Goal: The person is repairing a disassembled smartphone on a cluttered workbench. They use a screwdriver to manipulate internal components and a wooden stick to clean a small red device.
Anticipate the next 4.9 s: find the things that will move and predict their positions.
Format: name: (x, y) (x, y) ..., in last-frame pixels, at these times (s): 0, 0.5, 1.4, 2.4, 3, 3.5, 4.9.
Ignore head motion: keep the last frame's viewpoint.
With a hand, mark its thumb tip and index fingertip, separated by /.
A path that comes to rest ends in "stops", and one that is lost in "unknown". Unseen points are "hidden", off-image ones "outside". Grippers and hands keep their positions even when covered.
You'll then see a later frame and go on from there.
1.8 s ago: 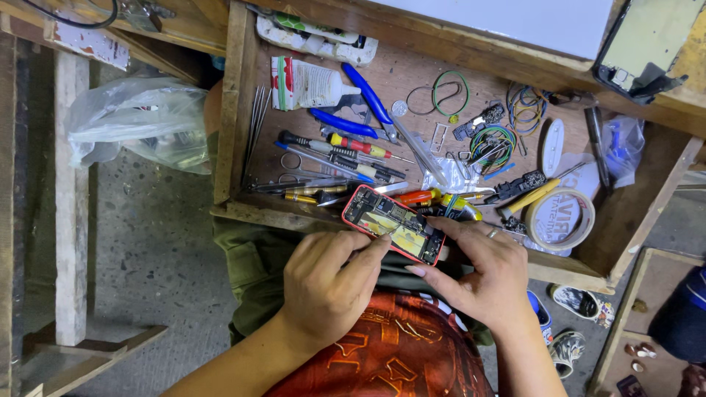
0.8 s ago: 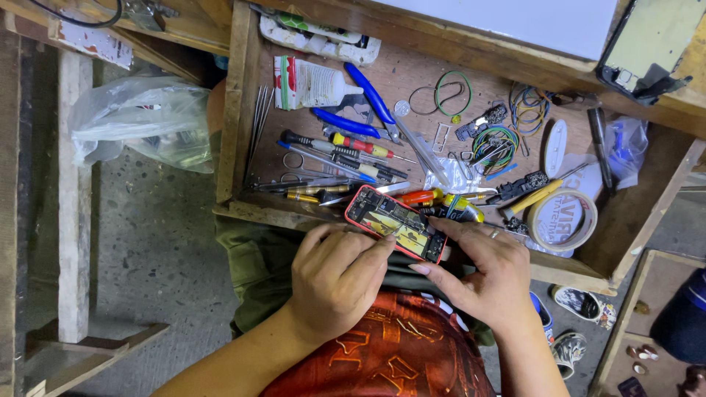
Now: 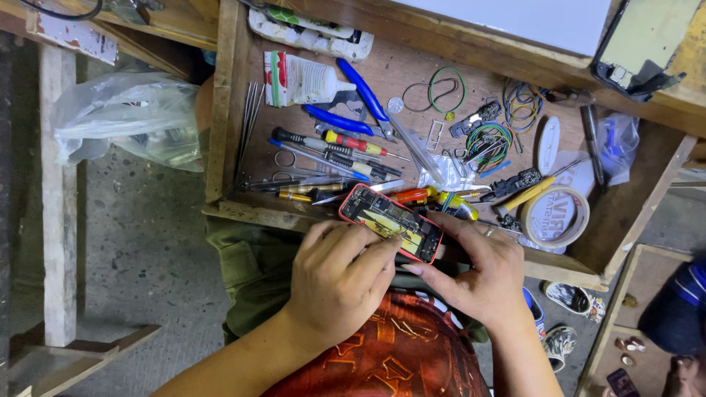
opened red smartphone: (390, 223) (391, 222) (396, 227) (396, 229) (394, 232) (394, 232) (398, 239)
thin metal pry tool: (402, 234) (402, 234) (406, 238) (404, 242) (402, 241) (402, 245) (396, 204)
left hand: (391, 258)/(399, 239) (386, 258)/(394, 239) (393, 264)/(399, 244) (384, 281)/(398, 254) (377, 279)/(398, 256) (379, 281)/(397, 260) (394, 213)/(393, 197)
right hand: (412, 267)/(434, 216) (412, 267)/(434, 218) (417, 273)/(438, 225) (415, 275)/(444, 234) (413, 275)/(443, 234) (414, 273)/(445, 234) (418, 272)/(437, 222)

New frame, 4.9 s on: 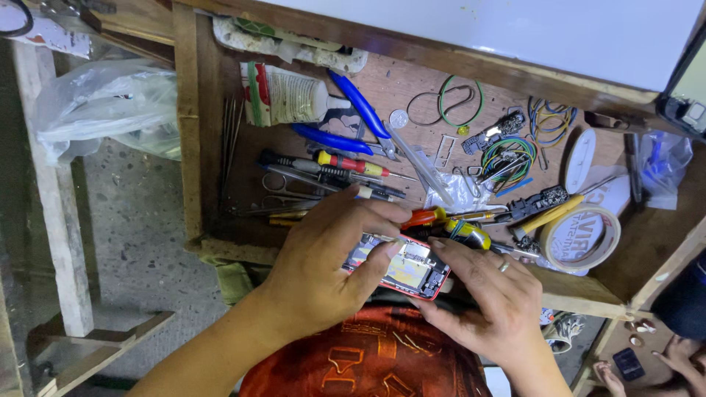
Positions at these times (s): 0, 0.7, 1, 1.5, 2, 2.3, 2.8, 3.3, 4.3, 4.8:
left hand: (388, 249)/(386, 234) (397, 243)/(396, 228) (396, 241)/(396, 229) (389, 260)/(403, 242) (389, 261)/(405, 242) (394, 244)/(397, 234) (388, 259)/(400, 239) (387, 251)/(396, 238) (400, 248)/(389, 236) (414, 227)/(401, 217)
right hand: (419, 298)/(441, 246) (420, 297)/(425, 256) (420, 296)/(425, 255) (421, 297)/(426, 255) (423, 299)/(428, 254) (421, 302)/(427, 254) (425, 306)/(428, 258) (422, 306)/(424, 264) (423, 305)/(418, 272) (421, 307)/(419, 267)

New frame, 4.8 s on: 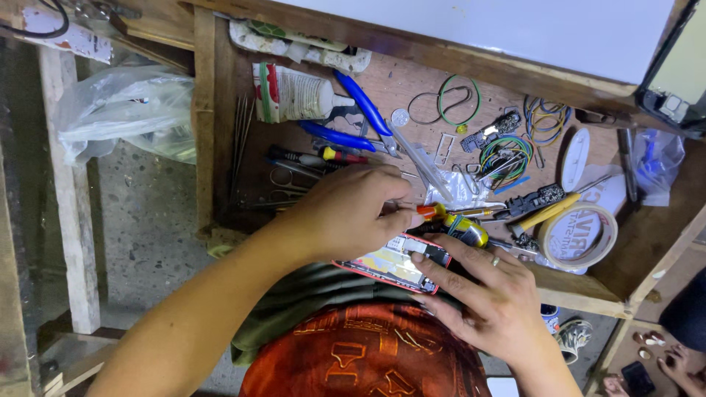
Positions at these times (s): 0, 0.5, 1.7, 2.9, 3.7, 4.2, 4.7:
SIM tray with red edge: (406, 206) (408, 206) outside stops
left hand: (415, 220)/(402, 213) (411, 217)/(409, 205) (405, 218)/(403, 205) (372, 275)/(383, 264) stops
right hand: (422, 299)/(420, 259) (421, 296)/(419, 257) (419, 296)/(437, 231) (419, 296)/(438, 239) (417, 264)/(437, 241) (414, 272)/(436, 256) (415, 266)/(422, 239)

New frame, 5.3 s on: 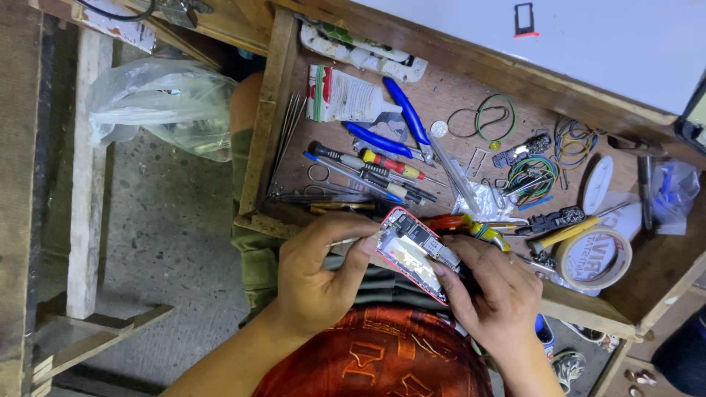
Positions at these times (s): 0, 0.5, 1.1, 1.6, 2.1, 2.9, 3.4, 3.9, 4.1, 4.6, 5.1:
opened red smartphone: (420, 255) (419, 255) (423, 254) (421, 255) (421, 254) (420, 253) (421, 254) (450, 264) (452, 268) (458, 282) (459, 284)
thin metal pry tool: (351, 239) (351, 222) hidden hidden hidden hidden hidden hidden hidden (366, 177) (372, 179)
orange screwdriver with yellow cap: (445, 223) (445, 223) (445, 223) (445, 223) (445, 223) (445, 223) (445, 223) (445, 223) (445, 223) (445, 223) (459, 221)
left hand: (370, 241)/(370, 228) (374, 229)/(366, 218) (375, 233)/(373, 222) (376, 232)/(372, 221) (376, 230)/(372, 221) (376, 230)/(372, 219) (378, 230)/(374, 219) (337, 190)/(316, 185) (353, 196)/(340, 180) (366, 200)/(354, 178) (453, 227)/(460, 212)
right hand: (440, 264)/(451, 239) (439, 265)/(452, 240) (442, 264)/(453, 240) (443, 262)/(455, 242) (442, 260)/(454, 239) (443, 260)/(454, 240) (442, 260)/(455, 240) (474, 272)/(482, 246) (477, 276)/(487, 248) (481, 287)/(490, 266) (484, 288)/(494, 267)

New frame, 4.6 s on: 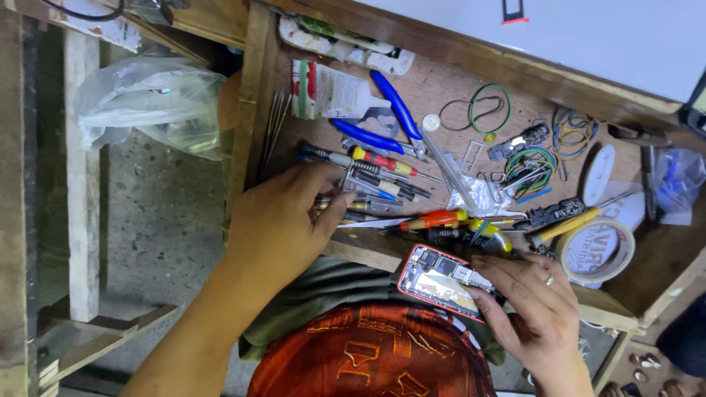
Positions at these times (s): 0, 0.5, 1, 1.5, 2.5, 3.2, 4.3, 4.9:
orange screwdriver with yellow cap: (435, 219) (451, 220) (431, 241) (434, 264) hidden hidden (433, 261) (437, 273)
left hand: (352, 201)/(339, 179) (445, 226)/(451, 210) (439, 260)/(433, 224) (434, 292)/(438, 268) (466, 292)/(469, 275) (456, 291)/(463, 267) (441, 274)/(431, 261) (432, 303)/(448, 287)

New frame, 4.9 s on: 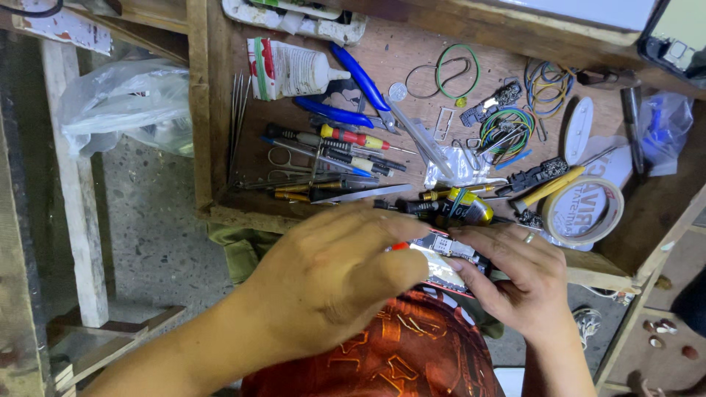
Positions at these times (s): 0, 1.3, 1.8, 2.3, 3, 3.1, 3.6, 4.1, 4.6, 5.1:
opened red smartphone: (439, 260) (432, 255) (431, 253) stops
orange screwdriver with yellow cap: (398, 247) hidden (374, 248) (375, 228) (330, 224) (334, 225) (343, 251) (346, 252) (343, 252) (337, 237)
left hand: (398, 279)/(405, 260) (407, 271)/(388, 256) (401, 254)/(375, 235) (387, 249)/(358, 221) (332, 229)/(315, 205) (335, 231)/(317, 222) (363, 259)/(361, 240) (363, 259)/(361, 241) (362, 260)/(358, 245) (355, 243)/(354, 219)

